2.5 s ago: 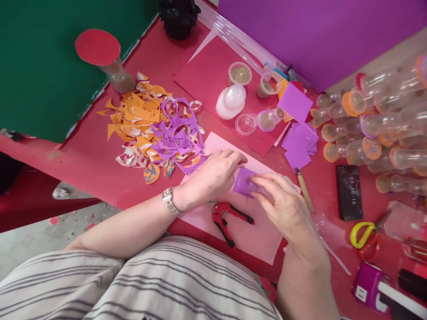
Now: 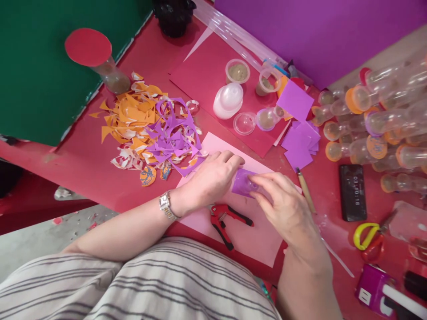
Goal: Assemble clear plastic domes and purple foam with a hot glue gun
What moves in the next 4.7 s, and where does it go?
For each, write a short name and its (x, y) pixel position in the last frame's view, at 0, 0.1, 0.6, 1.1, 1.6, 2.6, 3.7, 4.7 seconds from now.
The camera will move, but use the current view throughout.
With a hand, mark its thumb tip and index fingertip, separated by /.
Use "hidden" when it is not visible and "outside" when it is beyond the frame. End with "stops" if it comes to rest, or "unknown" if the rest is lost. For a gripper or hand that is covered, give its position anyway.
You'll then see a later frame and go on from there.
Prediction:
left hand: (233, 170)/(241, 167) (233, 170)/(241, 167) (232, 169)/(239, 168) (230, 170)/(238, 169) (232, 171)/(238, 169) (235, 183)/(251, 168) (237, 167)/(243, 162) (234, 176)/(249, 167)

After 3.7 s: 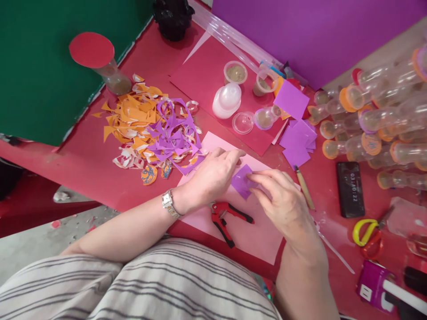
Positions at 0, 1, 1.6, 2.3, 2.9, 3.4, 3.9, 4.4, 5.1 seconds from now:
clear plastic dome on purple foam square: (244, 181) (245, 182) (247, 182) (247, 183) (247, 181) (247, 181) (246, 181) (254, 173) (251, 174)
left hand: (236, 165)/(242, 160) (233, 174)/(248, 166) (235, 177)/(247, 170) (233, 174)/(243, 166) (232, 167)/(245, 154) (229, 165)/(244, 155) (232, 165)/(246, 152) (262, 192)/(247, 145) (253, 188)/(250, 153)
right hand: (255, 184)/(245, 180) (257, 185)/(248, 176) (253, 185)/(252, 178) (255, 186)/(245, 176) (249, 186)/(250, 178) (254, 187)/(246, 177) (252, 188)/(247, 177) (258, 185)/(259, 169) (255, 186)/(265, 158)

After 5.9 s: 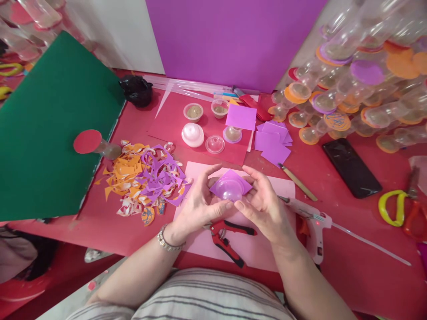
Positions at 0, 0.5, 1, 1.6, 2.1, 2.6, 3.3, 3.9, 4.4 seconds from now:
left hand: (236, 205)/(222, 167) (241, 207)/(222, 167) (237, 203)/(221, 167) (234, 206)/(221, 168) (237, 204)/(223, 168) (238, 204)/(224, 168) (238, 208)/(225, 170) (241, 213)/(227, 170) (239, 212)/(226, 169)
right hand: (233, 200)/(241, 169) (238, 194)/(244, 170) (236, 195)/(243, 169) (235, 197)/(243, 170) (236, 196)/(243, 170) (238, 193)/(243, 171) (246, 199)/(242, 171) (242, 197)/(242, 173) (241, 202)/(242, 172)

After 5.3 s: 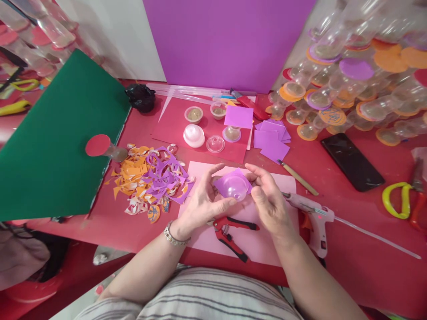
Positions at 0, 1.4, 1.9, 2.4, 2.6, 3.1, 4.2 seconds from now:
clear plastic dome on purple foam square: (233, 186) (228, 179) (220, 174) (212, 170) (209, 170) (207, 172) (208, 173)
red and black snips: (226, 228) (226, 228) (226, 232) (253, 234) (275, 232) (242, 235) (241, 224)
left hand: (238, 201)/(223, 165) (232, 192)/(221, 164) (226, 189)/(216, 174) (218, 182)/(207, 172) (212, 177)/(206, 172) (215, 181)/(205, 174) (220, 183)/(207, 176)
right hand: (250, 186)/(244, 168) (261, 183)/(258, 165) (226, 248)/(226, 220) (265, 244)/(255, 219) (286, 254)/(272, 228) (250, 248)/(230, 243) (237, 233)/(226, 220)

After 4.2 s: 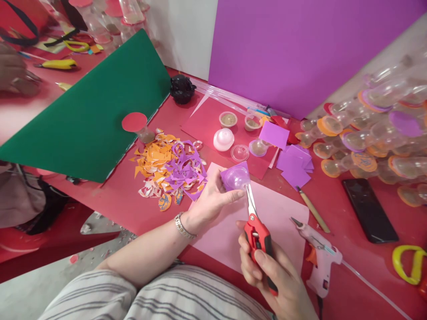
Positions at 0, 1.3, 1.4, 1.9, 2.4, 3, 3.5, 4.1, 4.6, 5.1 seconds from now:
clear plastic dome on purple foam square: (236, 178) (239, 183) (239, 183) (240, 184) (238, 185) (242, 187) stops
red and black snips: (258, 236) (265, 236) (265, 236) (265, 237) (266, 236) (266, 237) (270, 240) stops
left hand: (249, 191)/(231, 180) (250, 194)/(235, 183) (251, 194)/(235, 183) (250, 196)/(236, 185) (249, 197)/(236, 184) (250, 195)/(236, 185) (248, 198)/(237, 187) stops
right hand: (255, 244)/(238, 228) (263, 246)/(251, 234) (264, 246)/(252, 234) (264, 246)/(252, 238) (265, 247)/(252, 232) (263, 249)/(248, 234) (269, 250)/(253, 239) stops

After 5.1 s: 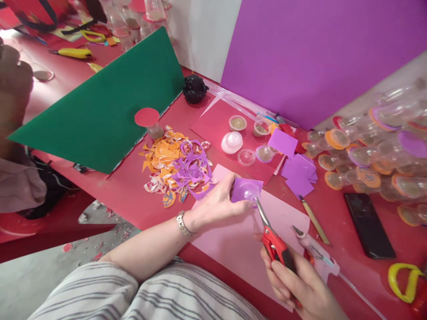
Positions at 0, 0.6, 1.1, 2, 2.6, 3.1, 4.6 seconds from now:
clear plastic dome on purple foam square: (247, 191) (249, 195) (247, 192) (254, 211) (256, 213) (252, 213) (249, 211)
red and black snips: (274, 245) (280, 247) (290, 243) (232, 255) stops
left hand: (253, 204)/(240, 191) (253, 206)/(243, 195) (254, 197)/(245, 186) (257, 224)/(257, 200) (248, 215)/(254, 200) (207, 185)/(215, 183) (213, 207)/(221, 201)
right hand: (270, 254)/(255, 244) (272, 256)/(260, 246) (284, 257)/(270, 241) (231, 266)/(232, 241) (256, 231)/(252, 223) (254, 229)/(251, 219) (252, 217)/(249, 205)

